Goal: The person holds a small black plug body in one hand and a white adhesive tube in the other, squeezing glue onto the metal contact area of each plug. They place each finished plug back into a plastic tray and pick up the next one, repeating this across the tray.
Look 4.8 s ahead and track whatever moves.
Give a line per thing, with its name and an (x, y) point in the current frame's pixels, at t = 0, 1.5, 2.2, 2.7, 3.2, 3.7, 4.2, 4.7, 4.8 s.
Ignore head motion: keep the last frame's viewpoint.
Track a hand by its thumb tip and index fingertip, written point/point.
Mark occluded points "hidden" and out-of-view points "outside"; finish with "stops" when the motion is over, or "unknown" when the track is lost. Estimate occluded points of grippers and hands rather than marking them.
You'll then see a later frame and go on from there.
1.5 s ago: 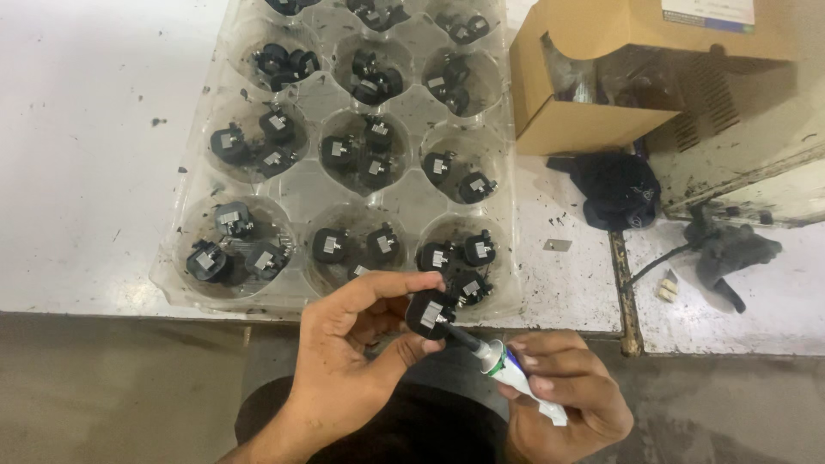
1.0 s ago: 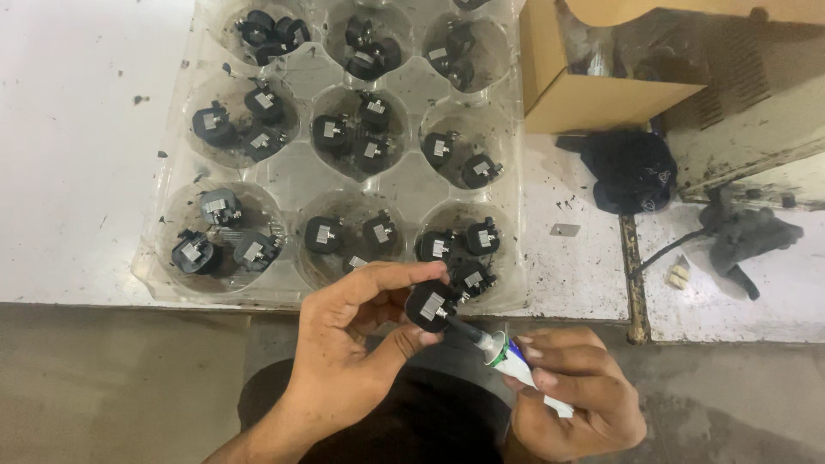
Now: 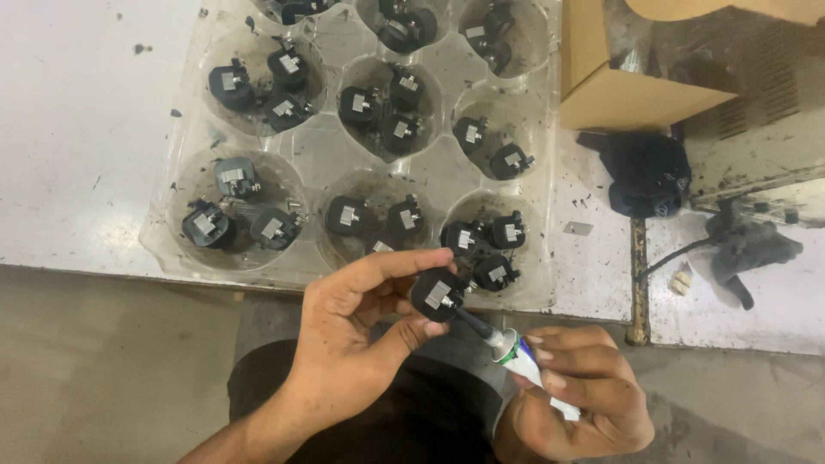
white adhesive tube: (521, 358) (561, 365) (611, 354) (594, 329) (566, 313) (676, 333) (722, 352) (760, 323) (743, 288)
black plug body: (438, 294) (455, 319) (503, 97) (504, 114) stops
dark navy cloth: (646, 173) (646, 173) (646, 173) (646, 173) (646, 173) (646, 173) (657, 194) (683, 207) (661, 220)
left hand: (434, 323)/(442, 260) (464, 340)/(471, 279) (491, 91)/(527, 88) (486, 109)/(527, 106) outside (631, 171)/(661, 153) (700, 167)/(714, 170) (732, 182)/(743, 177) (719, 193)/(726, 187)
right hand: (519, 354)/(557, 372) (561, 367)/(604, 374) (614, 359)/(641, 371) (593, 332)/(619, 344) (571, 317)/(599, 325) (686, 336)/(699, 354) (729, 354)/(740, 370) (765, 321)/(775, 337) (752, 289)/(765, 304)

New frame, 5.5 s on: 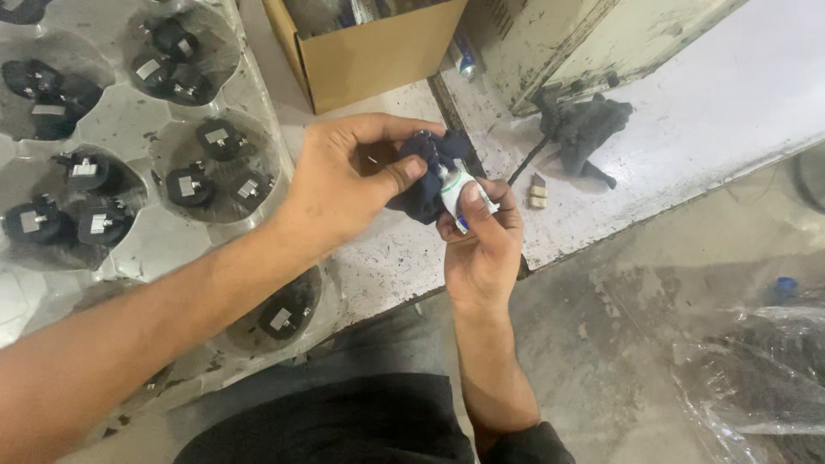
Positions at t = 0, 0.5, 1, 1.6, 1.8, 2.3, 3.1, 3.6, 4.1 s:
white adhesive tube: (459, 192) (433, 200) (423, 218) (421, 233) (420, 244) (419, 250) (435, 270) (428, 259) (454, 231)
dark navy cloth: (425, 174) (408, 169) (407, 187) (417, 201) (418, 205) (417, 210) (415, 223) (429, 220) (439, 205)
left hand: (420, 167)/(434, 135) (382, 155)/(409, 146) (380, 170)/(409, 164) (379, 193)/(415, 184) (379, 202)/(411, 195) (353, 206)/(397, 201) (360, 219)/(400, 218) (373, 243)/(416, 237) (386, 227)/(430, 214)
right hand: (478, 190)/(484, 186) (432, 223)/(443, 221) (414, 247)/(412, 235) (415, 252)/(399, 219) (438, 239)/(402, 242) (436, 261)/(412, 266) (440, 301)/(447, 295) (417, 279)/(455, 254) (471, 242)/(468, 217)

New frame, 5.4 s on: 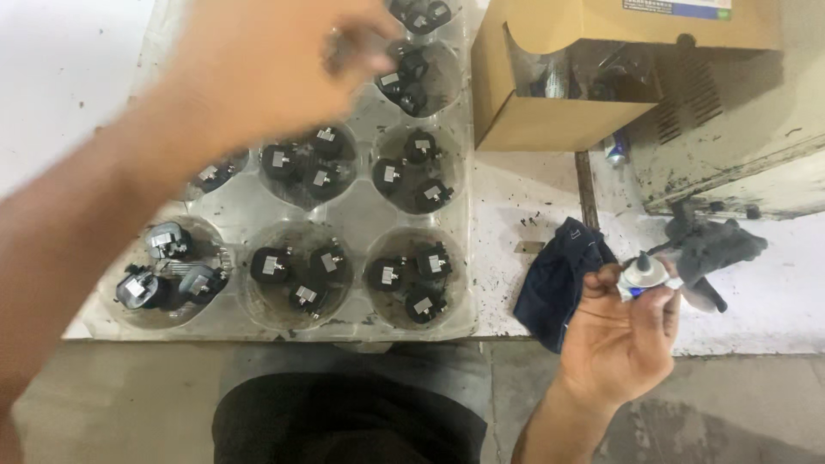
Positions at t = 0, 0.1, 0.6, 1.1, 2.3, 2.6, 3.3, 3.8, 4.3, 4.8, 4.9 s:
white adhesive tube: (646, 276) (622, 275) (544, 269) (514, 282) (344, 382) (333, 382) (335, 373) (325, 388) (345, 375) (348, 369) (372, 361)
black plug body: hidden (204, 65) (204, 65) hidden (247, 347) (261, 343) (256, 335) (273, 343) (295, 357) (290, 354) (272, 347)
left hand: (357, 71)/(351, 60) (252, 22)/(250, 18) (228, 59)/(196, 39) (208, 48)/(181, 20) (252, 369)/(228, 317) (266, 367)/(242, 313) (262, 359)/(234, 306) (273, 374)/(264, 310) (276, 386)/(295, 326) (263, 379)/(292, 327) (260, 367)/(271, 308)
right hand: (666, 295)/(657, 272) (642, 293)/(634, 268) (566, 287)/(560, 251) (536, 301)/(529, 264) (332, 386)/(373, 374) (317, 388)/(360, 379) (329, 371)/(357, 371) (319, 387)/(357, 382) (337, 375)/(377, 375) (338, 365)/(374, 363) (359, 368)/(403, 355)

